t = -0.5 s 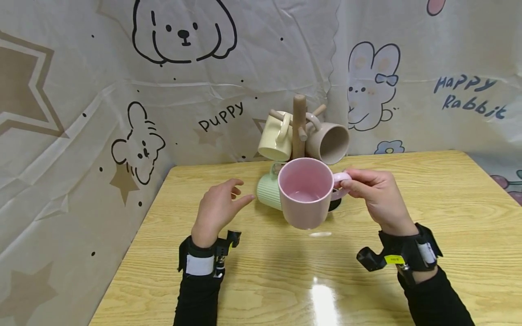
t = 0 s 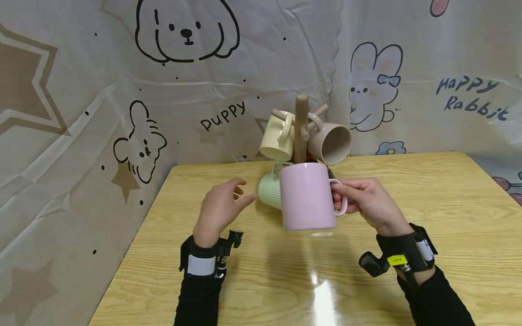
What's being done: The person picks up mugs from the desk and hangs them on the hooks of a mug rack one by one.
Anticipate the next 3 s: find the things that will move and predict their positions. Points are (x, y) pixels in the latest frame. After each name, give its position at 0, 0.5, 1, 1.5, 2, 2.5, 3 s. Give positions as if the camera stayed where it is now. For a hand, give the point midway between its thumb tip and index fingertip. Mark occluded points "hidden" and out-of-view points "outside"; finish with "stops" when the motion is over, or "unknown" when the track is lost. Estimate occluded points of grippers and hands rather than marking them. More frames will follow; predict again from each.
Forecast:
pink mug: (308, 197) (298, 202) (297, 205) (295, 197) (285, 164) (288, 161) hidden
left hand: (247, 189) (276, 177) (293, 187) (289, 179) (274, 153) (277, 150) unknown
right hand: (324, 187) (320, 187) (316, 188) (325, 176) (375, 156) (366, 160) unknown

